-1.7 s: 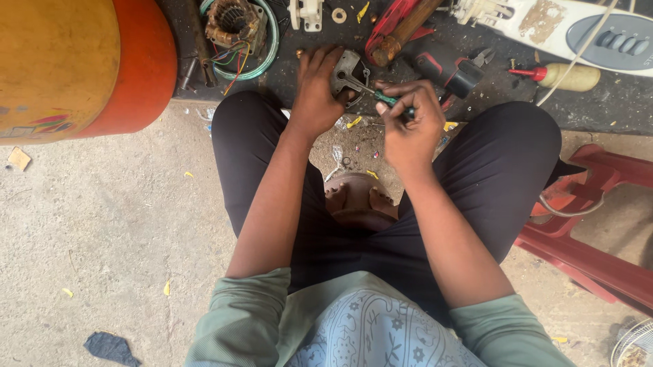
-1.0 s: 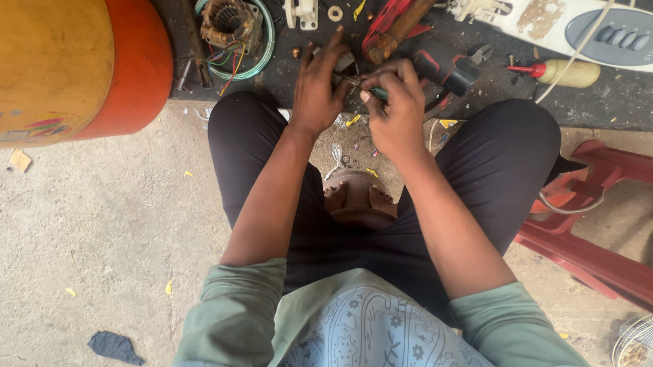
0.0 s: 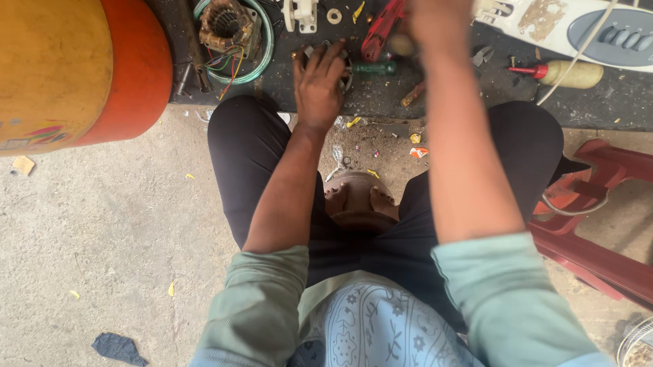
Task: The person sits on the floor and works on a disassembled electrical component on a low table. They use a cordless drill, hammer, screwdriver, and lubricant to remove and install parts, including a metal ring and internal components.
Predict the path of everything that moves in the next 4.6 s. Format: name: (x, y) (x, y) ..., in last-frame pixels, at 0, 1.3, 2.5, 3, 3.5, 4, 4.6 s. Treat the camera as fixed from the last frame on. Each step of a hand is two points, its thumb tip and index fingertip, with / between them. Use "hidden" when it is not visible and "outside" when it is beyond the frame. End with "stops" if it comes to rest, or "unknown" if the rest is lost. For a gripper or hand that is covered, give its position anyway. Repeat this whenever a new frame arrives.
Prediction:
round metal motor end cover: (333, 67) (330, 63) (315, 61) (317, 57) (320, 52) (293, 76) (339, 62)
green-handled screwdriver: (359, 68) (355, 66) (334, 55) (331, 53) (324, 55) (242, 75) (264, 62)
wooden-handled ball-peen hammer: (410, 29) (419, 120) (405, 124) (394, 119) (404, 118) (422, 120) (416, 124)
left hand: (334, 67)/(341, 62) (331, 68)/(338, 52) (319, 66)/(325, 44) (316, 63)/(321, 42) (309, 53)/(319, 40) (261, 82)/(276, 58) (288, 49)/(306, 56)
right hand: outside (392, 121)/(398, 118) (381, 107)/(407, 98) (369, 115)/(389, 105) (372, 116)/(397, 110) (396, 105)/(419, 98) (389, 109)/(410, 103)

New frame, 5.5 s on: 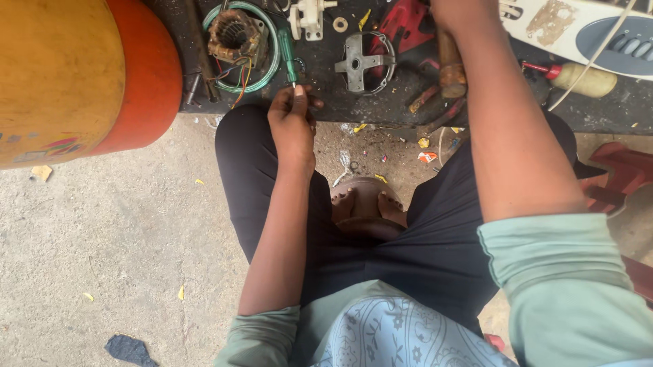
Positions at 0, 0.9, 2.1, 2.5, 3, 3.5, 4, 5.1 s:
round metal motor end cover: (365, 63) (345, 93) (355, 105) (351, 105) (349, 106) (344, 105) (345, 103) (366, 73)
green-handled screwdriver: (292, 73) (214, 68) (310, 69) (321, 71) (318, 73) (314, 73) (266, 71) (272, 67)
wooden-handled ball-peen hammer: (447, 41) (405, 23) stops
left hand: (300, 87)/(310, 89) (228, 78)/(243, 76) (348, 101)/(315, 96) (355, 101)/(319, 97) (344, 104)/(318, 96) (335, 97)/(318, 97) (297, 96)/(285, 94) (301, 75)/(293, 89)
right hand: (439, 5)/(440, 3) (338, 132)/(337, 88) (397, 92)/(373, 85) (388, 95)/(367, 86) (386, 93)/(366, 87) (380, 93)/(366, 83) (347, 136)/(339, 95) (409, 88)/(380, 63)

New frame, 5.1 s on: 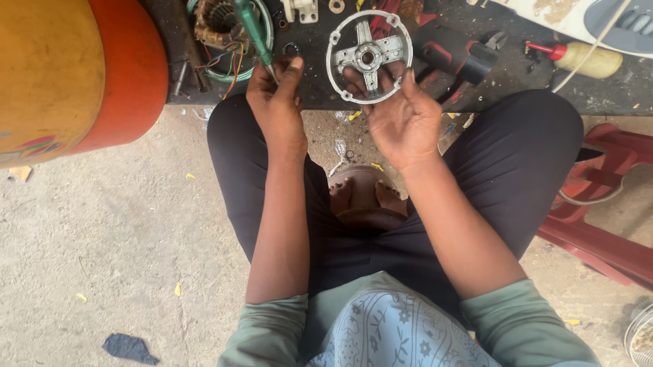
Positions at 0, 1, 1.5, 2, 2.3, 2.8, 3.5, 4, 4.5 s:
round metal motor end cover: (368, 57) (343, 70) (330, 40) stops
green-handled screwdriver: (264, 53) (265, 55) (285, 62) (303, 61) (342, 63) (371, 63) (370, 26) outside outside
wooden-handled ball-peen hammer: (412, 8) (412, 8) (412, 8) (412, 8) (412, 8) (412, 8) (412, 8) outside (413, 7)
left hand: (296, 61)/(287, 76) (289, 60)/(282, 88) (324, 87)/(303, 93) (322, 64)/(321, 85) (340, 81)/(349, 93) (330, 93)/(331, 103) (284, 61)/(284, 48) (299, 74)/(297, 71) (344, 109)/(346, 102)
right hand: (412, 73)/(379, 47) (370, 76)/(367, 76) (374, 83)/(378, 67) (369, 81)/(370, 74) (352, 86)/(348, 75) (368, 73)/(366, 64) (365, 78)/(365, 70) outside outside

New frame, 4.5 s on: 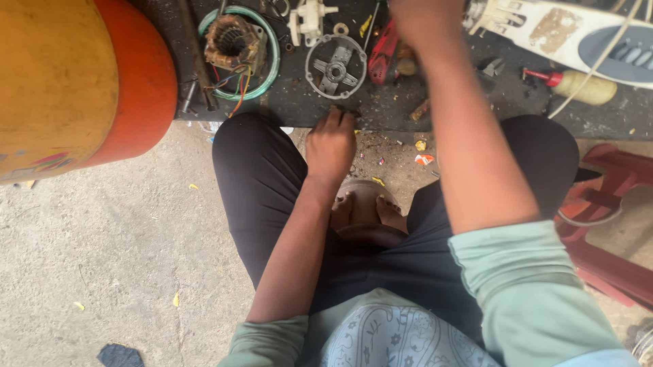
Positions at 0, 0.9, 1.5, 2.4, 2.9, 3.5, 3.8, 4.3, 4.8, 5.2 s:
wooden-handled ball-peen hammer: (414, 36) (433, 84) (433, 174) (395, 173) (393, 161) (388, 161) (387, 156) (388, 157) (389, 159) (407, 151)
red and black cordless drill: (398, 51) (413, 64) (436, 50) stops
left hand: (347, 126)/(349, 119) (377, 109)/(359, 84) (367, 103)/(366, 82) (369, 106)/(362, 86) (371, 99)/(366, 87) (370, 99)/(365, 91) (370, 99)/(366, 90) (370, 99)/(366, 88) (369, 100)/(364, 89) (368, 101)/(369, 80)
right hand: (402, 5)/(408, 11) (409, 93)/(428, 49) (400, 154)/(410, 154) (376, 146)/(383, 139) (379, 138)/(384, 130) (376, 139)/(379, 141) (376, 138)/(380, 137) (375, 140)/(381, 136) (376, 143)/(387, 131) (389, 137)/(393, 134)

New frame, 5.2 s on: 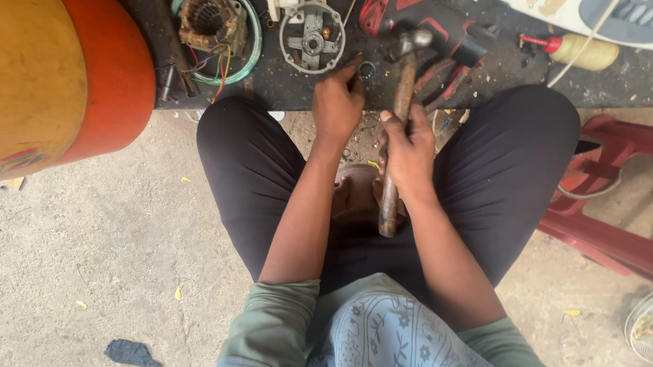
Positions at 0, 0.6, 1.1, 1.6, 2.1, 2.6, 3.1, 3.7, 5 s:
wooden-handled ball-peen hammer: (399, 128) (388, 139) (385, 137) (399, 132) (390, 136) (386, 130) (383, 131) (396, 126) (390, 136)
right hand: (382, 117)/(386, 114) (372, 122)/(377, 115) (372, 119)/(381, 112) (382, 114)/(386, 107) (373, 120)/(390, 93) (371, 117)/(380, 100) stops

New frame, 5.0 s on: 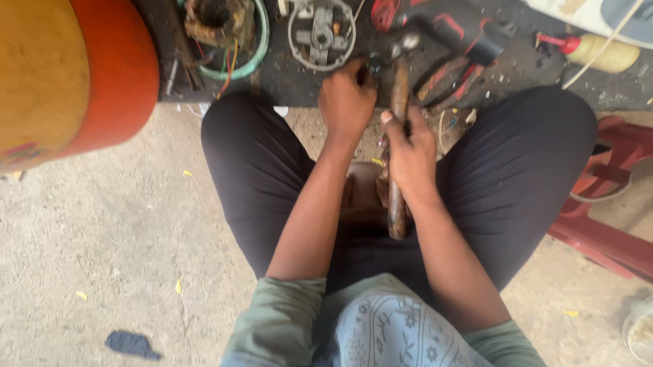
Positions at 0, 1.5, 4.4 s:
round metal motor end cover: (321, 36) (324, 36) (334, 73)
wooden-handled ball-peen hammer: (398, 135) outside outside
small metal retaining ring: (374, 63) hidden (287, 54)
left hand: (369, 74)/(367, 58) (333, 78)/(326, 68) (292, 63)/(284, 64)
right hand: (385, 115)/(392, 101) (365, 77)/(364, 61) outside

